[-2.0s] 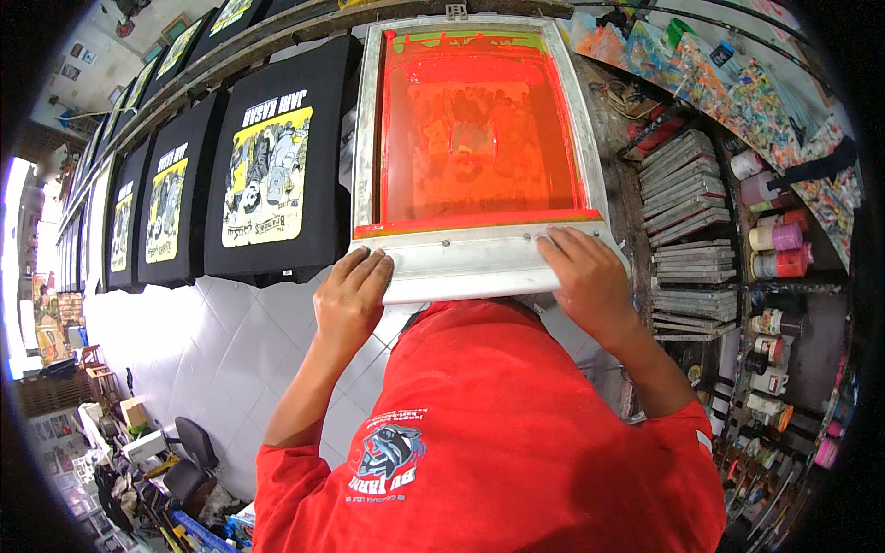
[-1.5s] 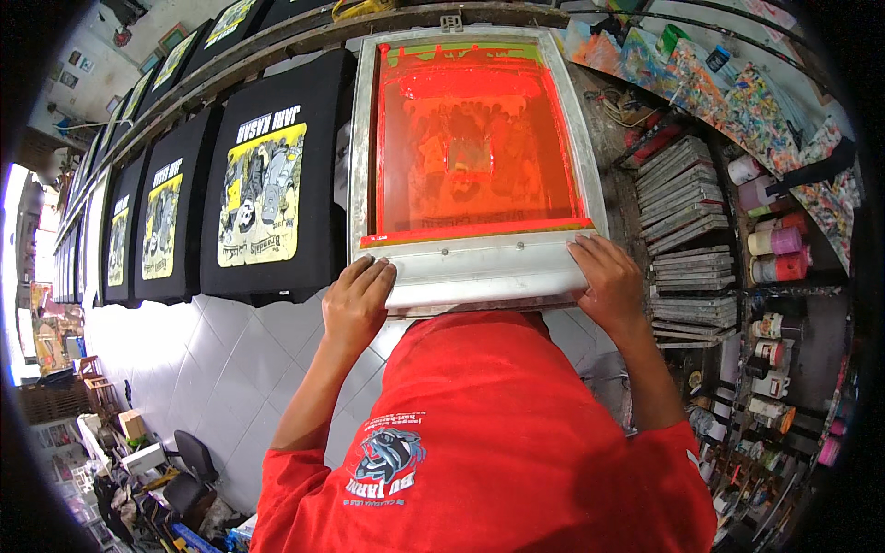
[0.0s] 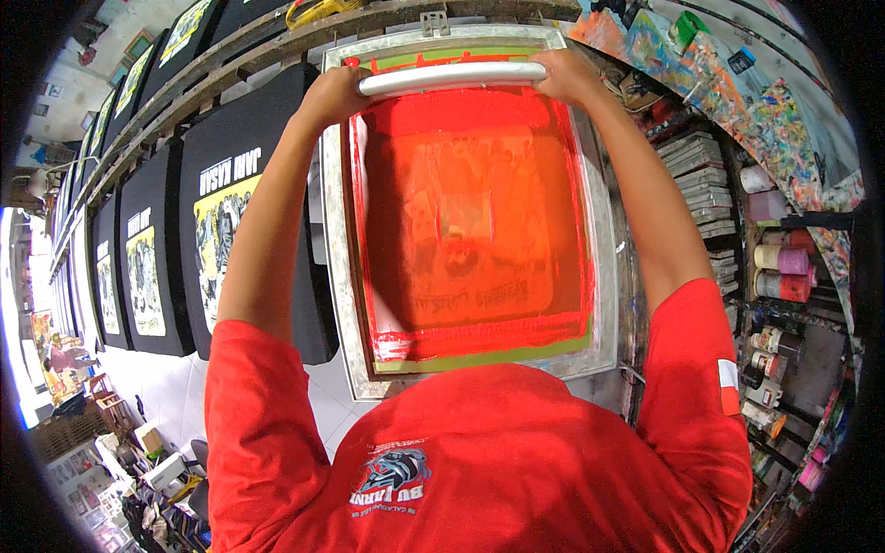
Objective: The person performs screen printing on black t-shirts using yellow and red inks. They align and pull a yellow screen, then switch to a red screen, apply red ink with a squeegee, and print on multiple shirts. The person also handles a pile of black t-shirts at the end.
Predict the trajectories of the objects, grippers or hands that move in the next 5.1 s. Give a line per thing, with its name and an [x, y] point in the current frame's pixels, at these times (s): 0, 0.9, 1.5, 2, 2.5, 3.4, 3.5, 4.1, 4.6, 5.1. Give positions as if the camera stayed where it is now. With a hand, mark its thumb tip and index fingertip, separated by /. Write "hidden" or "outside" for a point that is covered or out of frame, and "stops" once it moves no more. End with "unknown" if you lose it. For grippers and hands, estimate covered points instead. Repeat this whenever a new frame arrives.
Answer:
aluminium squeegee: [451, 76] [453, 101] [488, 346] [484, 303] [484, 345] [462, 126] [457, 96] [485, 378] [481, 346] [486, 327]
left hand: [367, 98]/[370, 84] [368, 122]/[374, 108] [407, 368]/[405, 341] [391, 331]/[397, 308] [400, 358]/[403, 342] [384, 149]/[380, 128] [378, 118]/[376, 103] [397, 394]/[403, 373] [394, 366]/[396, 342] [402, 340]/[403, 328]
right hand: [536, 81]/[528, 66] [543, 99]/[539, 95] [585, 335]/[572, 318] [587, 298]/[573, 279] [574, 345]/[566, 320] [553, 130]/[545, 114] [545, 102]/[543, 91] [583, 375]/[574, 354] [581, 340]/[573, 322] [577, 328]/[569, 299]

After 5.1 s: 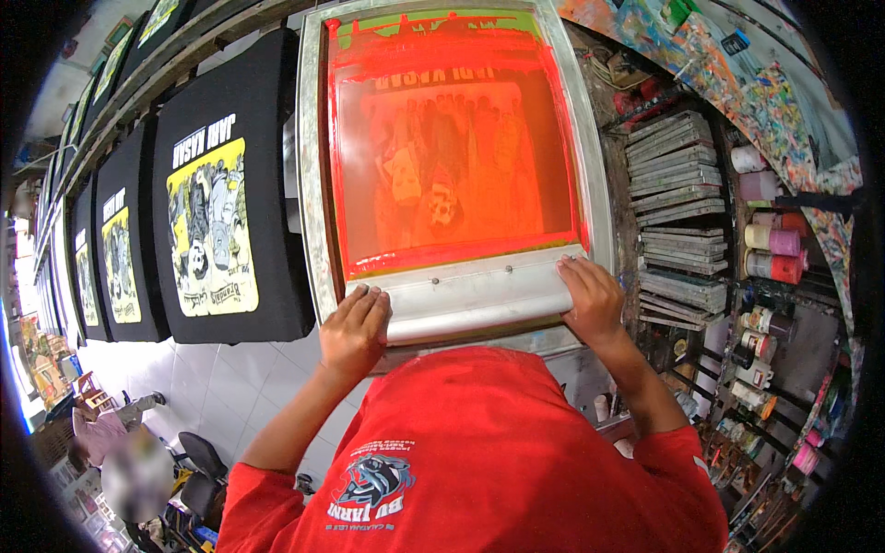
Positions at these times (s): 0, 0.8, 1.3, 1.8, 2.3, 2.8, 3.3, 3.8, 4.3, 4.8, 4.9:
aluminium squeegee: [473, 294] [450, 99] [438, 42] [474, 309] [475, 335] [470, 314] [442, 368] [336, 445] [344, 459] [307, 435] [294, 427]
metal-framed printing screen with red ink: [449, 155] [449, 155] [449, 155] [449, 155] [449, 155] [459, 168] [411, 194] [235, 366] [236, 411] [206, 367] [196, 349]
left hand: [382, 310]/[383, 297] [369, 124]/[365, 100] [334, 71]/[337, 57] [366, 334]/[371, 308] [411, 374]/[395, 340] [331, 298]/[334, 301] [276, 355]/[287, 350] [263, 486]/[273, 473] [299, 506]/[307, 492] [258, 483]/[266, 470] [242, 471]/[251, 458]
right hand: [570, 296]/[562, 264] [544, 102]/[536, 83] [537, 56]/[538, 36] [588, 301]/[577, 280] [540, 348]/[555, 315] [609, 263]/[598, 274] [613, 305]/[603, 296] [374, 365]/[391, 360] [333, 385]/[355, 379] [308, 343]/[332, 343] [301, 338]/[324, 338]

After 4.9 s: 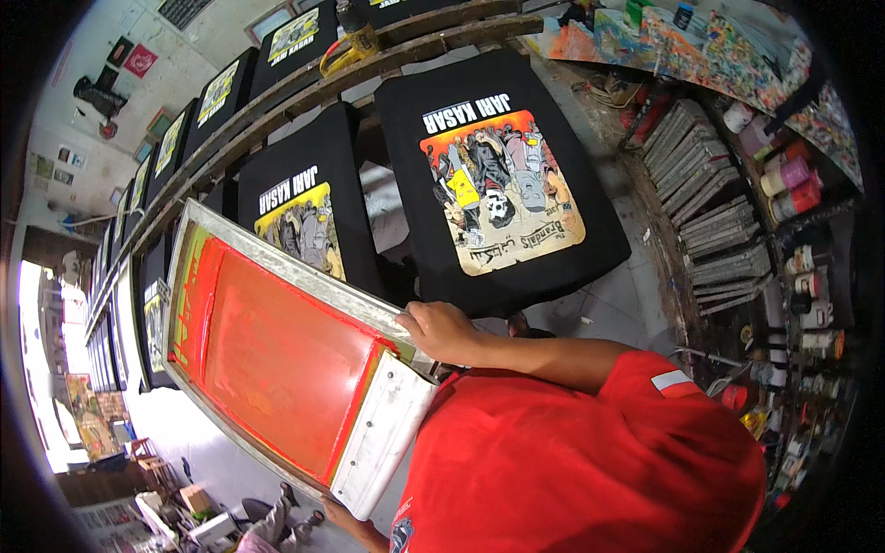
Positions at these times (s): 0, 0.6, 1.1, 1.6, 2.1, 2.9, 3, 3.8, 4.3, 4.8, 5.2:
aluminium squeegee: [382, 434] [314, 404] [323, 396] [322, 392] [324, 390] [329, 367] [329, 365] [333, 368] stops
metal-framed printing screen with red ink: [288, 354] [269, 297] [286, 284] [289, 283] [297, 284] [306, 263] [305, 261] [312, 259] [314, 261] stops
left hand: [318, 498]/[329, 489] [237, 411]/[253, 415] [246, 388]/[255, 395] [245, 384]/[253, 391] [245, 380]/[254, 385] [247, 362]/[255, 370] [245, 361]/[254, 368] [250, 361]/[259, 367] [251, 360]/[259, 365] stops
right hand: [396, 319]/[416, 325] [378, 342]/[389, 349] [405, 352]/[415, 357] [412, 351]/[420, 354] [423, 348]/[432, 347] [434, 313]/[444, 318] [434, 311]/[443, 317] [434, 314]/[444, 317] [437, 314]/[444, 317] [442, 312]/[450, 316] [443, 311]/[452, 319]

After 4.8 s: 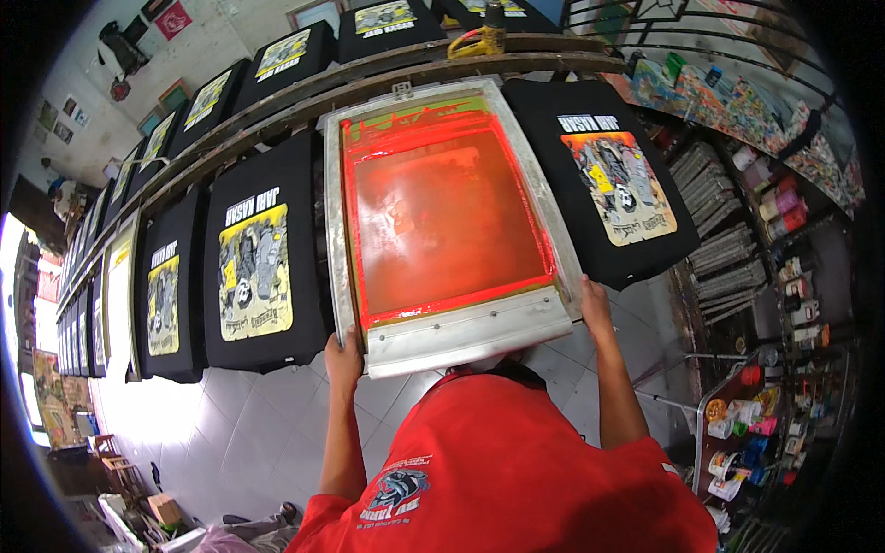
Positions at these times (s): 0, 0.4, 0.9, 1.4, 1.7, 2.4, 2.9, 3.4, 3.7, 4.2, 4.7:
aluminium squeegee: [469, 332] [469, 333] [469, 333] [468, 336] [461, 323] [464, 303] [422, 138] [424, 160] [449, 248] [457, 279] [463, 307]
left hand: [350, 328]/[347, 335] [353, 329]/[352, 338] [347, 335]/[340, 331] [341, 341]/[350, 346] [350, 336]/[350, 336] [386, 332]/[382, 314] [352, 162]/[358, 146] [361, 185]/[360, 174] [368, 275]/[371, 263] [378, 310]/[378, 292] [387, 329]/[391, 316]
right hand: [585, 275]/[577, 285] [584, 275]/[576, 289] [585, 281]/[585, 279] [543, 347]/[534, 320] [546, 323]/[537, 297] [551, 294]/[542, 280] [493, 129]/[486, 120] [495, 153]/[493, 145] [536, 237]/[534, 224] [542, 262]/[532, 249] [548, 299]/[537, 280]

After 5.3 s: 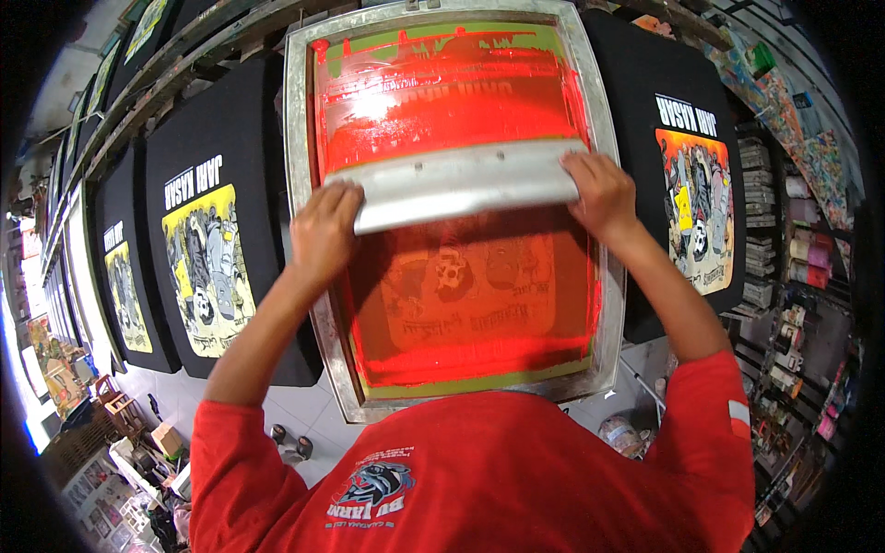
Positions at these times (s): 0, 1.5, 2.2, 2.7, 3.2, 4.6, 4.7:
aluminium squeegee: [459, 184] [476, 326] [444, 68] [484, 368] [477, 387] [374, 507] [376, 507]
metal-framed printing screen with red ink: [454, 207] [454, 207] [454, 207] [454, 207] [454, 207] [254, 456] [256, 458]
left hand: [360, 214]/[358, 190] [377, 338]/[377, 330] [336, 99]/[331, 84] [380, 391]/[383, 378] [410, 410]/[385, 393] [312, 534]/[321, 519] [317, 535]/[326, 521]
right hand: [578, 186]/[568, 164] [581, 321]/[577, 303] [551, 72]/[559, 57] [598, 358]/[589, 346] [551, 391]/[570, 368] [389, 487]/[392, 466] [387, 488]/[391, 467]

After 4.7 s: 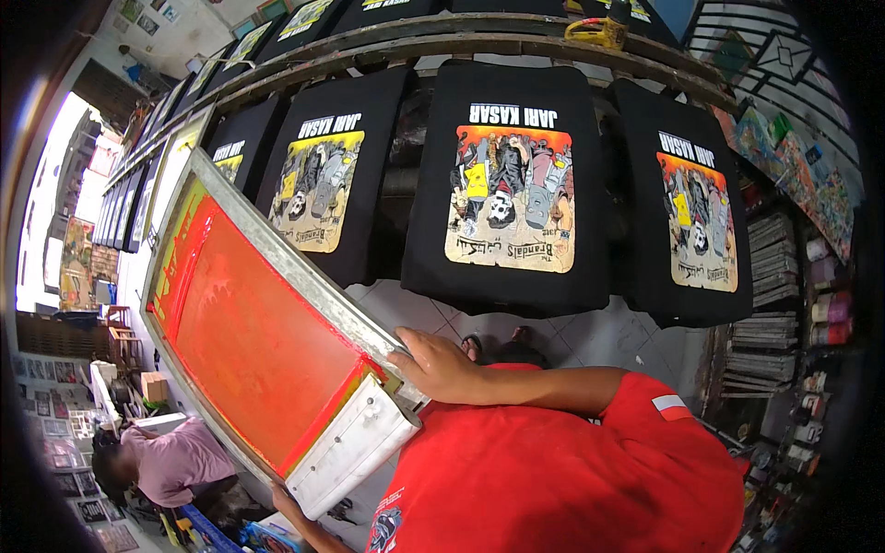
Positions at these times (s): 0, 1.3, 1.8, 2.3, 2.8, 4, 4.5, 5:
aluminium squeegee: [353, 447] [297, 338] [317, 295] [318, 290] [319, 291] [322, 294] [323, 296] [329, 301]
metal-framed printing screen with red ink: [270, 332] [286, 220] [327, 183] [335, 178] [338, 181] [346, 182] [347, 184] [353, 185]
left hand: [267, 480]/[284, 475] [210, 321]/[219, 334] [229, 263]/[236, 275] [230, 250]/[234, 267] [231, 251]/[235, 267] [237, 256]/[245, 265] [235, 256]/[244, 265] [231, 325]/[230, 326]
right hand: [392, 357]/[404, 344] [353, 312]/[365, 303] [384, 279]/[392, 276] [384, 277]/[392, 277] [384, 276]/[394, 279] [387, 276]/[399, 276] [393, 280]/[403, 282] [422, 391]/[431, 397]

